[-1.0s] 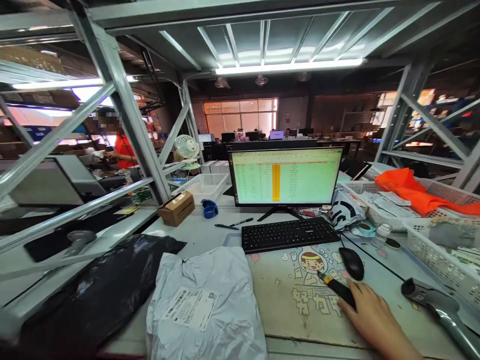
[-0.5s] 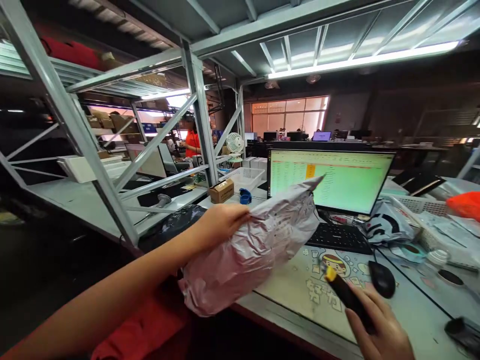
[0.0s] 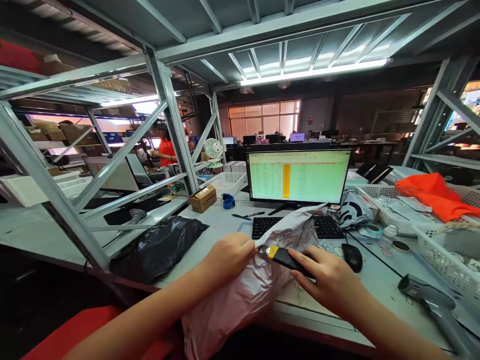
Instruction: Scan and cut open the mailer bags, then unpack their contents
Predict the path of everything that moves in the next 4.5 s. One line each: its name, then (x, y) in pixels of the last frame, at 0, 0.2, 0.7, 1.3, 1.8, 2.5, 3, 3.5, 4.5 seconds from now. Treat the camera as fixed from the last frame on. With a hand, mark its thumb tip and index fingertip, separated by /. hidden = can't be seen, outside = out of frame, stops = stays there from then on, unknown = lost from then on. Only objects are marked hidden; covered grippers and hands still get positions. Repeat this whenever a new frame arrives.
white plastic mailer bag: (244, 280) (249, 279) (246, 279) (250, 284) (244, 286) (260, 293) (240, 277) (240, 276) (250, 277)
black and yellow utility knife: (287, 259) (347, 220) (342, 273) (355, 281) (355, 281) (346, 278) (343, 276) (359, 267) (358, 229)
tan inner package: hidden hidden hidden (268, 248) (268, 246) (276, 241) (275, 218) (264, 220) (270, 232)
left hand: (253, 250)/(246, 258) (251, 254)/(242, 263) (277, 221)/(273, 226) (244, 213)/(239, 218) (263, 233)/(252, 238) (270, 242)/(267, 249) (264, 223)/(257, 228) (249, 234)/(245, 241) (256, 241)/(251, 251)
right hand: (297, 270)/(289, 250) (339, 234)/(335, 220) (327, 268)/(326, 257) (308, 295)/(309, 308) (289, 268)/(291, 277) (286, 235)/(282, 233) (346, 281)/(353, 274) (357, 279)/(357, 266) (357, 238)/(357, 225)

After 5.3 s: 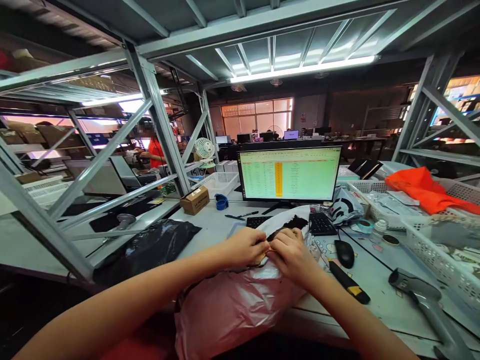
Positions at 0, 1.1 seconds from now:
white plastic mailer bag: (239, 295) (252, 311)
tan inner package: (264, 256) (270, 283)
left hand: (270, 246)/(261, 256) (243, 277)/(228, 277)
right hand: (268, 250)/(273, 255) (291, 306)/(304, 318)

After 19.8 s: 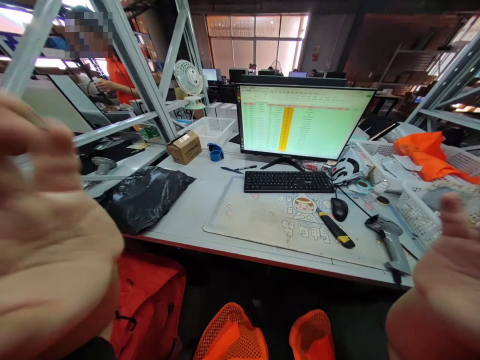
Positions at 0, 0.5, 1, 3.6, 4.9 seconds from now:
black plastic mailer bag: (146, 197) (150, 195) (151, 192) (218, 228) (208, 202)

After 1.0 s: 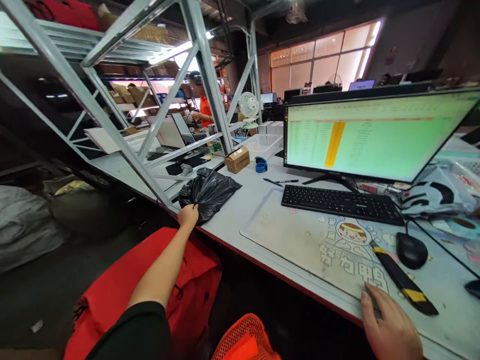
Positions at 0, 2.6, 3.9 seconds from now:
black and yellow utility knife: (403, 281) (403, 281) (389, 271)
black plastic mailer bag: (209, 192) (252, 234) (246, 207)
gray handheld barcode scanner: (474, 289) outside outside
left hand: (203, 201)/(197, 205) (230, 218)/(231, 221) (231, 178)/(229, 189)
right hand: (364, 299)/(363, 285) outside (392, 281)/(399, 270)

